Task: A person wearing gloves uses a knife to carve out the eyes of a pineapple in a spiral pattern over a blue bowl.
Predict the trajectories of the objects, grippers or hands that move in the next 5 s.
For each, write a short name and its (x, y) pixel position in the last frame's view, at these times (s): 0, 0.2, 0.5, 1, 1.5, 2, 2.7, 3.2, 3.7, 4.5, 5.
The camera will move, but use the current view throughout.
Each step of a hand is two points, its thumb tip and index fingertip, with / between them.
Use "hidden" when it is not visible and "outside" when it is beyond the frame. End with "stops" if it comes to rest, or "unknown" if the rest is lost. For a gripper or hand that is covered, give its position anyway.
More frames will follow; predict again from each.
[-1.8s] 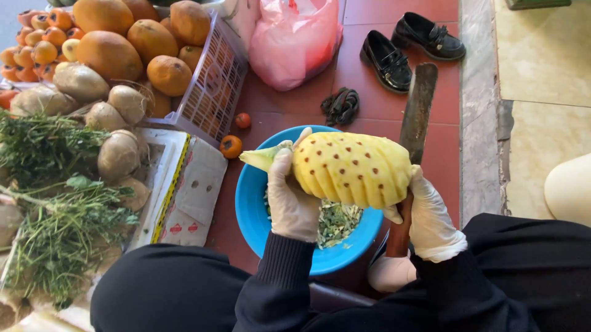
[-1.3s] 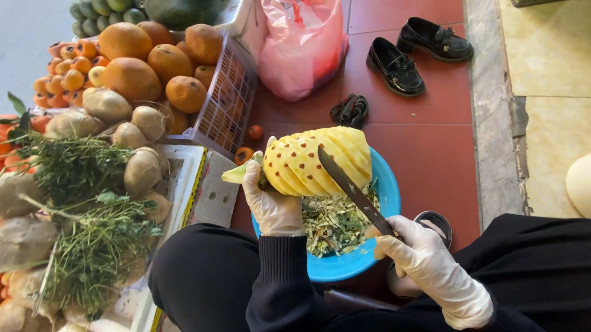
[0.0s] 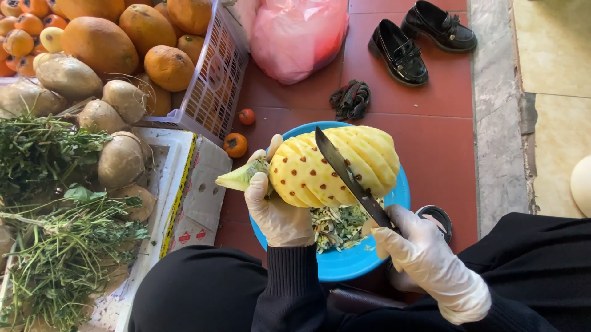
peeled pineapple: (331, 167) (328, 168) (318, 167) (316, 169) (325, 177) (315, 174) (315, 174) (321, 181) (313, 177) (320, 180) (333, 190)
knife with wooden handle: (371, 205) (370, 225) (388, 218) (381, 218) (380, 213) (385, 214) (368, 231) (358, 233) (382, 228) (383, 230) (380, 220)
left hand: (262, 179)/(259, 155) (260, 175)/(265, 160) (254, 172)/(258, 160) (252, 173)/(257, 155) (260, 177)/(261, 157) (255, 186)/(249, 158) (252, 197)/(244, 163) (259, 204)/(249, 168) (249, 197)/(242, 166) (257, 197)/(250, 165) (273, 203)/(263, 170)
right hand: (373, 229)/(372, 233) (377, 245)/(366, 240) (407, 221)/(374, 267) (396, 221)/(368, 266) (394, 214)/(363, 259) (394, 232)/(372, 255) (377, 257)/(374, 265) (368, 258)/(364, 268) (406, 237)/(373, 284) (406, 235)/(374, 285) (403, 218)/(372, 274)

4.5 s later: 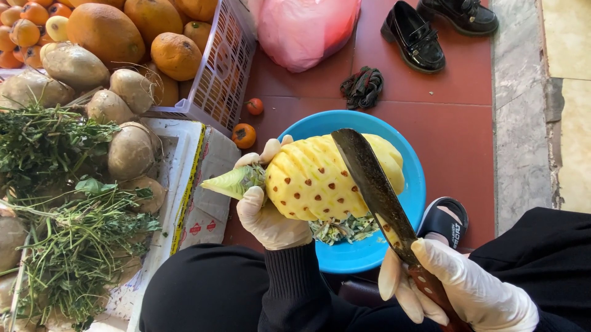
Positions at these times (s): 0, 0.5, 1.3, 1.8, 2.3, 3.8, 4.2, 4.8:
peeled pineapple: (329, 177) (343, 188) (326, 167) (325, 169) (325, 170) (317, 172) (327, 176) (327, 179)
knife with wooden handle: (397, 229) (394, 220) (376, 229) (376, 232) (373, 234) (386, 226) (383, 221) (379, 217)
left hand: (261, 196)/(253, 162) (278, 202)/(267, 167) (259, 181)/(256, 163) (260, 185)/(253, 165) (261, 193)/(255, 169) (256, 185)/(252, 167) (264, 187)/(259, 164) (276, 199)/(263, 165)
right hand: (422, 235)/(387, 287) (419, 218)/(385, 277) (385, 256)/(387, 262) (384, 258)/(389, 272) (379, 255)/(381, 263) (405, 231)/(379, 276) (398, 223)/(372, 274) (394, 221)/(364, 258)

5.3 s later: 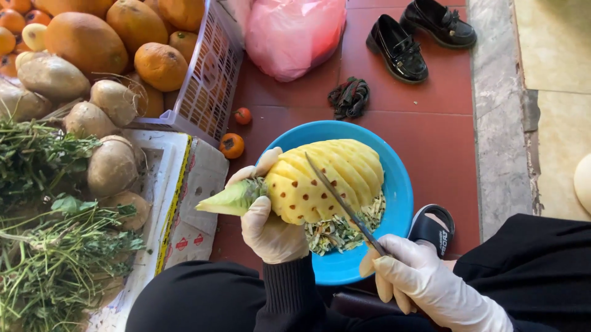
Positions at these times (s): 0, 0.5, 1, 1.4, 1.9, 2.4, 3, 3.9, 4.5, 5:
peeled pineapple: (318, 182) (322, 179) (321, 186) (327, 184) (330, 187) (328, 190) (335, 198) (336, 202) (332, 202) (325, 187)
knife with wooden handle: (363, 229) (358, 233) (342, 231) (356, 231) (385, 236) (383, 238) (379, 235) (383, 233) (385, 233) (376, 237)
left hand: (266, 207)/(252, 173) (269, 209)/(253, 171) (276, 208)/(259, 171) (280, 216)/(259, 176) (270, 210)/(256, 174) (269, 210)/(254, 175) (277, 217)/(264, 179) (286, 218)/(276, 180) (294, 219)/(279, 181) (272, 203)/(261, 172)
right hand: (380, 254)/(369, 268) (372, 260)/(367, 273) (363, 263)/(357, 280) (370, 255)/(358, 276) (410, 239)/(375, 294) (409, 243)/(375, 296) (397, 237)/(373, 296) (397, 220)/(370, 283) (397, 219)/(372, 277) (386, 247)/(369, 274)

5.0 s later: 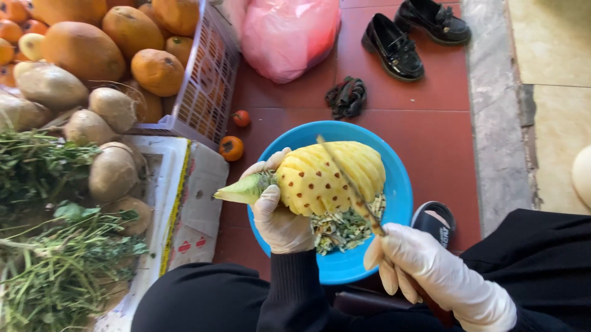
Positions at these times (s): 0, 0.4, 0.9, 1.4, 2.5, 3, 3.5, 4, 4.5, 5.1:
peeled pineapple: (326, 179) (324, 176) (325, 176) (330, 178) (327, 174) (304, 179) (288, 184) (293, 185) stops
knife with wooden handle: (377, 227) (360, 227) (355, 231) (351, 219) (361, 220) (361, 231) (387, 218) (355, 233) (357, 234) (357, 216)
left hand: (275, 196)/(264, 167) (266, 200)/(257, 172) (270, 209)/(259, 175) (282, 211)/(262, 175) (276, 207)/(265, 170) (259, 206)/(241, 179) (257, 200)/(235, 179) (256, 204)/(234, 182) (254, 204)/(234, 182) (264, 201)/(241, 177)
right hand: (387, 236)/(371, 263) (370, 253)/(372, 264) (364, 254)/(364, 258) (366, 246)/(362, 263) (376, 233)/(359, 251) (372, 248)/(365, 269) (390, 215)/(378, 244) (364, 246)/(363, 271) (367, 243)/(363, 272) (369, 228)/(364, 253)

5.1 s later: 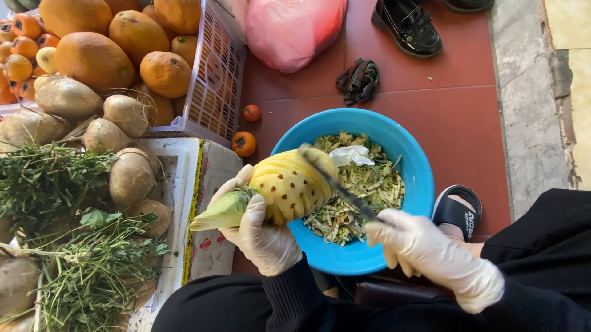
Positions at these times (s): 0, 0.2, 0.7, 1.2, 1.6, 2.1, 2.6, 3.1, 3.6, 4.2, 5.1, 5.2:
peeled pineapple: (288, 186) (286, 185) (299, 182) (301, 180) (302, 180) (310, 176) (304, 181) (304, 182) (313, 183) (309, 179) stops
knife with wooden handle: (364, 208) (417, 216) (356, 224) (355, 230) (355, 232) (346, 220) (362, 226) (355, 233) (347, 224) (382, 215) (356, 232) (355, 233)
left hand: (260, 204)/(235, 182) (250, 206)/(225, 185) (247, 199)/(241, 194) (246, 199)/(244, 193) (247, 200)/(245, 192) (253, 204)/(246, 188) (245, 200)/(246, 190) (245, 199)/(246, 190) (252, 198)/(253, 183) (256, 199)/(249, 179) (252, 197)/(252, 184) (252, 197)/(253, 183)
right hand: (377, 221)/(373, 246) (405, 203)/(396, 219) (376, 245)/(377, 257) (366, 252)/(373, 260) (361, 251)/(371, 264) (352, 238)/(356, 254) (367, 231)/(358, 271) (362, 226)/(354, 275) (354, 219)/(346, 270) (387, 221)/(369, 260) (361, 254)/(366, 253) (360, 255)/(368, 251)

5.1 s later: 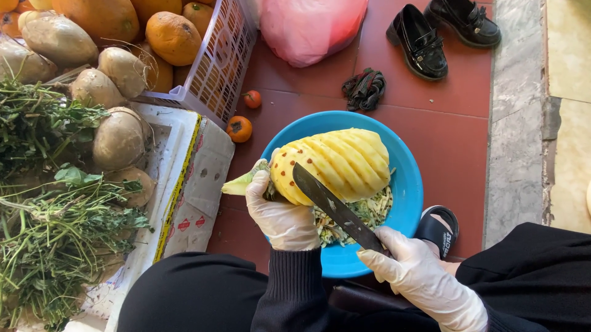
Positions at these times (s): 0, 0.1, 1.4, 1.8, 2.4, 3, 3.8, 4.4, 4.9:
peeled pineapple: (327, 167) (327, 167) (347, 176) (344, 172) (349, 178) (339, 176) (294, 164) stops
knife with wooden handle: (358, 231) (357, 231) (361, 228) (389, 227) (384, 226) (403, 238) (402, 198) (488, 219) (418, 210)
left hand: (264, 177)/(265, 164) (264, 178)/(266, 164) (296, 209)/(276, 167) (284, 188)/(275, 158) (290, 193)/(281, 159) (281, 185)/(275, 161) (254, 165)/(237, 159) (254, 170)/(237, 155) (254, 170)/(238, 154)
right hand: (362, 252)/(364, 253) (361, 253)/(366, 251) (364, 244)/(356, 263) (410, 233)/(374, 283) (405, 228)/(373, 279) (421, 247)/(392, 286) (405, 208)/(428, 211) (491, 241)/(510, 219) (417, 203)/(410, 225)

